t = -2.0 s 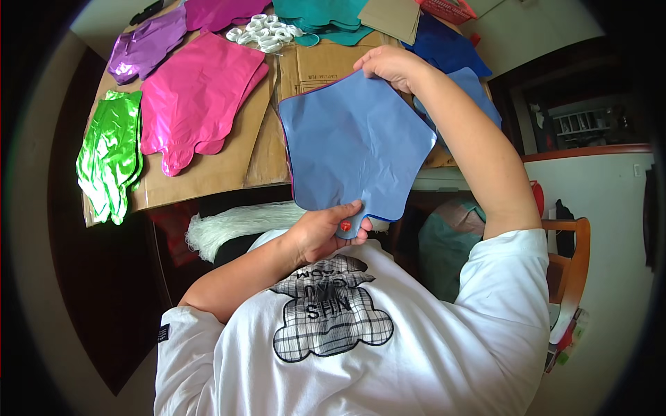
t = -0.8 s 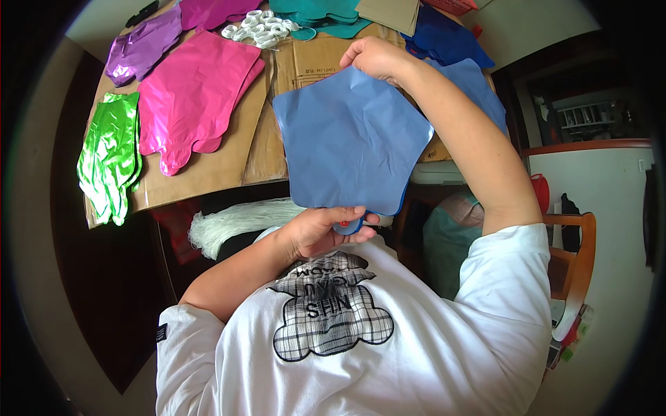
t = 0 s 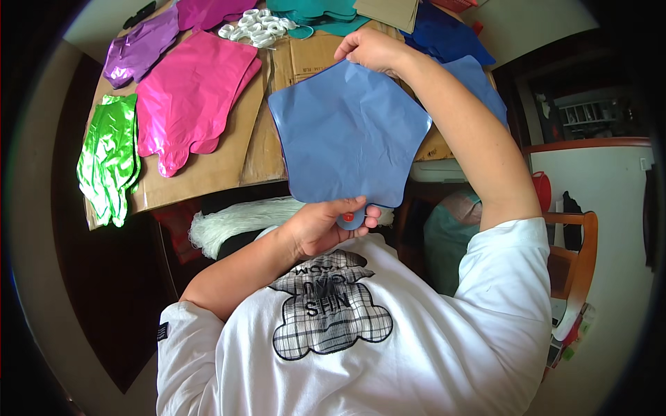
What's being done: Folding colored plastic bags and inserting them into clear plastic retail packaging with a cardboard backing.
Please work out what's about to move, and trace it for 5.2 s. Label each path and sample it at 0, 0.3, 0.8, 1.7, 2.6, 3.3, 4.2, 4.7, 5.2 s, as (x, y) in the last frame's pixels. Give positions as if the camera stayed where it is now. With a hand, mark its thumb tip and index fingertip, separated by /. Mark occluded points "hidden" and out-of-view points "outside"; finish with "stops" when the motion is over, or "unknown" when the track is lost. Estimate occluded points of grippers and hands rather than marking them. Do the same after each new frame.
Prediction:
stack of blue and pink star-shaped foil balloons: (349, 135) (351, 131) stops
left hand: (361, 199)/(371, 206) (365, 197)/(366, 203) (363, 195)/(365, 207) (362, 195)/(369, 204) (365, 190)/(374, 199) stops
right hand: (349, 58)/(338, 59) (349, 53)/(341, 53) (339, 37)/(345, 48) (344, 58)/(342, 57) (356, 62)/(342, 57) (353, 56)/(343, 53) (357, 47)/(345, 45) (356, 45)/(345, 43) (343, 52)/(339, 49)

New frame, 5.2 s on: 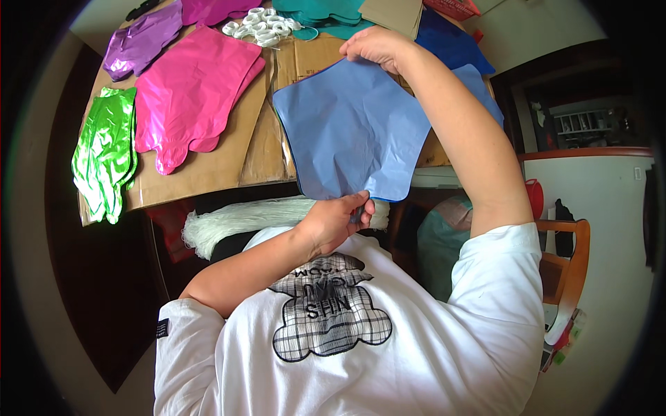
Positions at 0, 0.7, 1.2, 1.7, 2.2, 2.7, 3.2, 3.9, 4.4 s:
left hand: (364, 192)/(370, 203) (360, 192)/(369, 197) (362, 190)/(369, 196) (365, 194)/(375, 196) (365, 186)/(374, 192) (366, 183)/(374, 191) (368, 184)/(375, 189) (368, 182)/(375, 188) (366, 180)/(373, 184)
right hand: (347, 56)/(342, 53) (357, 63)/(342, 55) (359, 63)/(347, 55) (353, 57)/(351, 55) (365, 59)/(349, 51) (362, 55)/(344, 51) (361, 47)/(347, 45) (362, 45)/(349, 43) (360, 37)/(354, 28)

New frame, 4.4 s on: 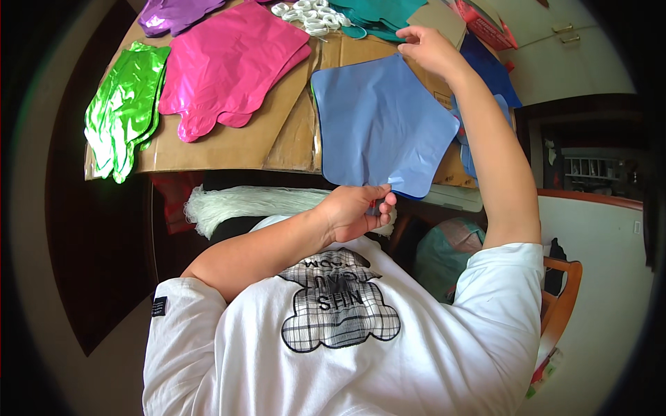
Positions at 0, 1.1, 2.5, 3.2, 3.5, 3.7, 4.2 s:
right hand: (404, 46)/(399, 36) (385, 132)/(372, 121) (373, 87)/(363, 81) (338, 82)/(330, 75) (333, 77)/(330, 75) (328, 79)/(327, 77) (327, 76)/(327, 75)

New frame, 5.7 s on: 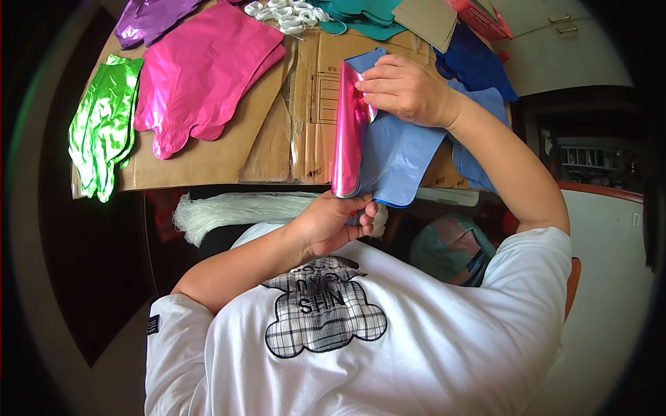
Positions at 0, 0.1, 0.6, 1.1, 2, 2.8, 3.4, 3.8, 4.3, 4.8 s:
stack of blue and pink star-shaped foil balloons: (377, 133) (377, 133) (377, 134) (376, 133) (379, 133) (383, 132) (386, 120) (387, 120) (385, 123) (367, 113)
left hand: (370, 195)/(369, 201) (370, 194)/(369, 201) (319, 231)/(317, 227) (332, 134)/(349, 107) (331, 169)/(359, 103) (336, 167)/(361, 102) (342, 159)/(354, 88) (347, 163)/(349, 90) (346, 163)/(351, 89) (348, 162)/(352, 74)
right hand: (382, 99)/(370, 95) (381, 101)/(369, 97) (378, 104)/(372, 102) (378, 104)/(373, 100) (419, 131)/(434, 131) (421, 112)/(417, 119) (427, 101)/(423, 109) (432, 97)/(439, 109) (419, 92)/(425, 94) (360, 103)/(369, 102)

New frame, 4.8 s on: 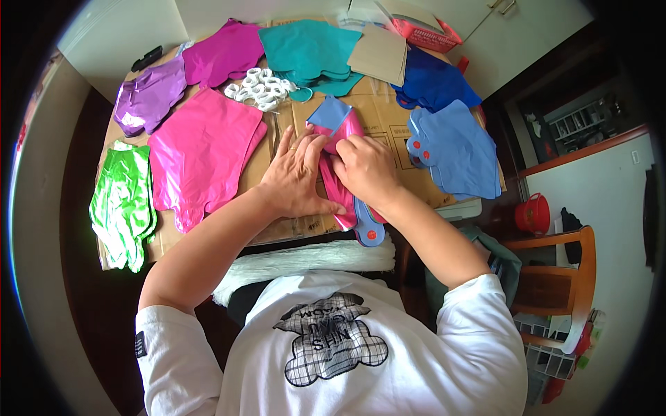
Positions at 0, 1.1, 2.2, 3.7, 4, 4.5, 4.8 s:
left hand: (340, 209)/(325, 134) (341, 209)/(333, 145) (339, 210)/(343, 153) (340, 208)/(332, 150) stops
right hand: (338, 157)/(344, 154) (342, 165)/(340, 151) (360, 233)/(370, 181) (339, 156)/(341, 118) (344, 139)/(353, 99) (373, 197)/(373, 161) (361, 143)/(366, 146)

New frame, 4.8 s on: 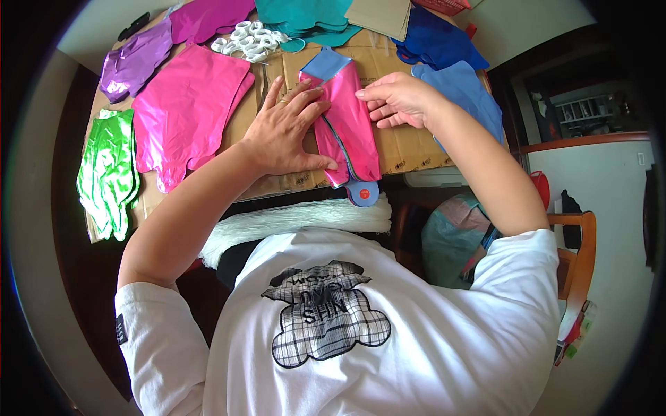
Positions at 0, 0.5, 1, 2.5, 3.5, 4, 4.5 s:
stack of blue and pink star-shaped foil balloons: (341, 121) (347, 115) (359, 125) (373, 157) (345, 155) (344, 145) (351, 156)
left hand: (331, 164)/(327, 99) (336, 160)/(328, 91) (349, 135)/(357, 131) (342, 130)/(358, 127) (341, 159)/(347, 146) (339, 148)/(343, 136) (317, 118)/(330, 102)
right hand: (356, 93)/(362, 98) (349, 106)/(347, 104) (372, 128)/(364, 122) (390, 148)/(372, 125) (378, 148)/(359, 141) (366, 149)/(358, 153) (374, 155)/(361, 153)

